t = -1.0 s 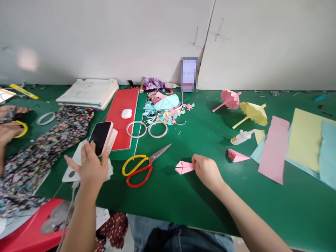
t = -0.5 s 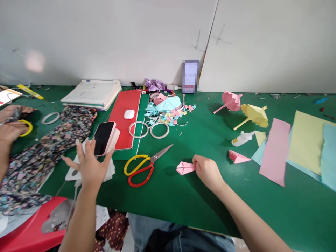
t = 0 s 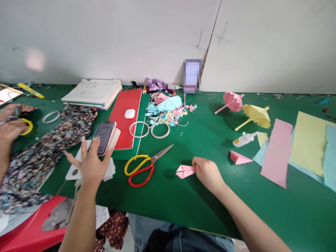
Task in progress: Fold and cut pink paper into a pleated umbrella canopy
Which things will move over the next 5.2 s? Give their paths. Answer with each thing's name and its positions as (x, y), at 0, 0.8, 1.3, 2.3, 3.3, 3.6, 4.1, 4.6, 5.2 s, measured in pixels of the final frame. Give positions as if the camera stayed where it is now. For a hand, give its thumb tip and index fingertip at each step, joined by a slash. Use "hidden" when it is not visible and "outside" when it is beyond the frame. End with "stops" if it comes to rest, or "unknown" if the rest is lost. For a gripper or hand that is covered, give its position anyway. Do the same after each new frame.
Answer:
folded pink paper cone: (185, 171) (189, 169) (191, 169) (196, 166) (195, 161) (198, 165) (198, 171) (198, 171) (196, 161)
left hand: (113, 148)/(104, 138) (193, 174)/(191, 179) (196, 171)/(196, 176) (198, 165)/(201, 171) (194, 161)/(198, 161) (197, 165)/(201, 168) (195, 170)/(204, 177) (195, 171)/(203, 178) (196, 161)/(200, 162)
right hand: (199, 164)/(195, 170) (199, 162)/(195, 168) (205, 158)/(199, 163) (205, 149)/(189, 155) (197, 153)/(183, 152) (207, 147)/(191, 150) (219, 154)/(203, 156) (215, 154)/(202, 156) (202, 147)/(191, 148)

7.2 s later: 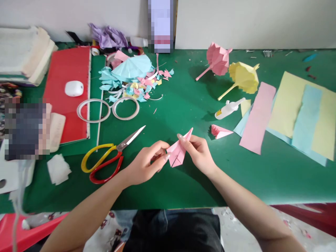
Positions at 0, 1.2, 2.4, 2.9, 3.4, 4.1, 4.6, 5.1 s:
folded pink paper cone: (178, 150) (166, 153) (171, 155) (169, 163) (168, 176) (168, 175) (169, 170) (169, 172)
left hand: (169, 155)/(169, 156) (164, 152)/(178, 138) (172, 166)/(180, 136) (171, 158)/(164, 159) (171, 157)/(160, 172) (171, 156)/(161, 163) (168, 151)/(160, 160) (170, 156)/(160, 162)
right hand: (179, 138)/(182, 151) (172, 149)/(161, 150) (169, 157)/(166, 152) (164, 164)/(168, 168) unknown

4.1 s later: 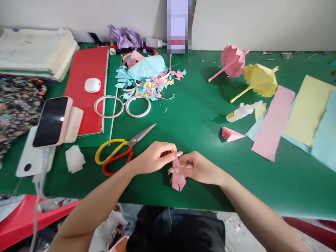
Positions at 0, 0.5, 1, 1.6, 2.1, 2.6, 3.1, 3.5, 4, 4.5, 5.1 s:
folded pink paper cone: (177, 174) (179, 169) (179, 170) (179, 166) (178, 162) (176, 155) (179, 150) (180, 156) (180, 158) (181, 155) (178, 158)
left hand: (181, 155)/(171, 161) (179, 150)/(170, 158) (180, 155)/(170, 161) (179, 150)/(170, 156) (181, 151)/(173, 160) (181, 149)/(169, 158) (178, 153)/(176, 154) (177, 157)/(177, 158) (177, 159)/(179, 160) (178, 157)/(180, 158) (180, 153)/(177, 159)
right hand: (172, 173)/(179, 177) (173, 165)/(177, 173) (174, 164)/(177, 174) (175, 161)/(180, 174) (175, 159)/(174, 168) (170, 170)/(173, 171) (174, 165)/(174, 165) (186, 146)/(185, 167) (185, 149)/(190, 166) (178, 156)/(185, 163) (174, 161)/(181, 166)

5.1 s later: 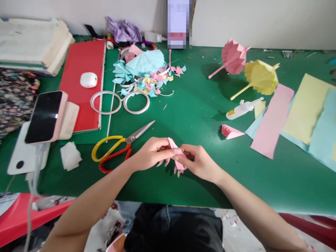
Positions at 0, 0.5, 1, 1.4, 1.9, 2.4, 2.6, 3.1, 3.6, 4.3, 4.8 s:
folded pink paper cone: (177, 155) (180, 154) (182, 150) (174, 143) (176, 145) (176, 147) (175, 146) (180, 144) (180, 147) (181, 150) (177, 147)
left hand: (179, 150)/(176, 156) (174, 138)/(171, 155) (175, 135)/(174, 150) (174, 136)/(170, 146) (176, 138)/(173, 146) (174, 137)/(175, 140) (172, 136)/(176, 136) (176, 142)/(179, 147) (176, 145)/(182, 146) (176, 147)/(179, 154) (180, 143)/(178, 148)
right hand: (173, 158)/(180, 163) (175, 157)/(183, 161) (176, 154)/(183, 158) (174, 159)/(178, 141) (183, 149)/(185, 135) (182, 156)/(174, 140) (182, 156)/(176, 132) (189, 147)/(179, 132) (187, 152)/(177, 134) (183, 154)/(176, 137) (182, 159)/(173, 135)

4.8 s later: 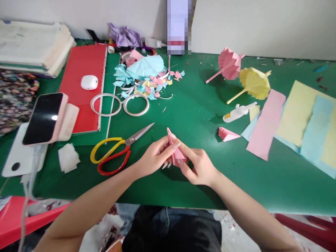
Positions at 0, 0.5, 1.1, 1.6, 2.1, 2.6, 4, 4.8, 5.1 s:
folded pink paper cone: (176, 148) (176, 147) (173, 151) (171, 151) (171, 155) (174, 152) (174, 154) (175, 144) (174, 146)
left hand: (179, 145)/(177, 150) (177, 147)/(175, 149) (172, 139)/(168, 153) (157, 124)/(168, 139) (171, 137)/(165, 151) (175, 143)/(165, 152) (177, 147)/(176, 138) (169, 136)/(173, 142) (169, 142)/(171, 144)
right hand: (181, 161)/(173, 136) (174, 157)/(176, 161) (174, 155)/(174, 168) (173, 155)/(171, 167) (172, 155)/(169, 165) (173, 153)/(174, 163) (175, 153)/(173, 166) (185, 150)/(177, 145) (184, 148)/(178, 145)

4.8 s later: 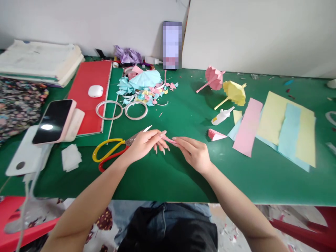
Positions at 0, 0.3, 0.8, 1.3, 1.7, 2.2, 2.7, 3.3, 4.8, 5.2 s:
folded pink paper cone: (170, 141) (169, 143) (175, 141) (180, 141) (176, 137) (177, 140) (178, 140) (173, 147) (178, 153) (178, 153)
left hand: (165, 134)/(168, 140) (165, 139)/(167, 142) (164, 138)/(170, 138) (165, 143)/(169, 140) (166, 143)/(168, 139) (166, 138)/(167, 139) (166, 140)/(167, 130) (172, 147)/(172, 144) (176, 153)/(171, 158) (175, 151)/(171, 158)
right hand: (178, 146)/(172, 142) (178, 144)/(172, 142) (181, 144)/(176, 142) (172, 154)/(168, 150) (177, 149)/(171, 138) (176, 146)/(170, 142) (177, 145)/(172, 142) (178, 144)/(174, 154) (184, 144)/(180, 156) (186, 143)/(182, 156)

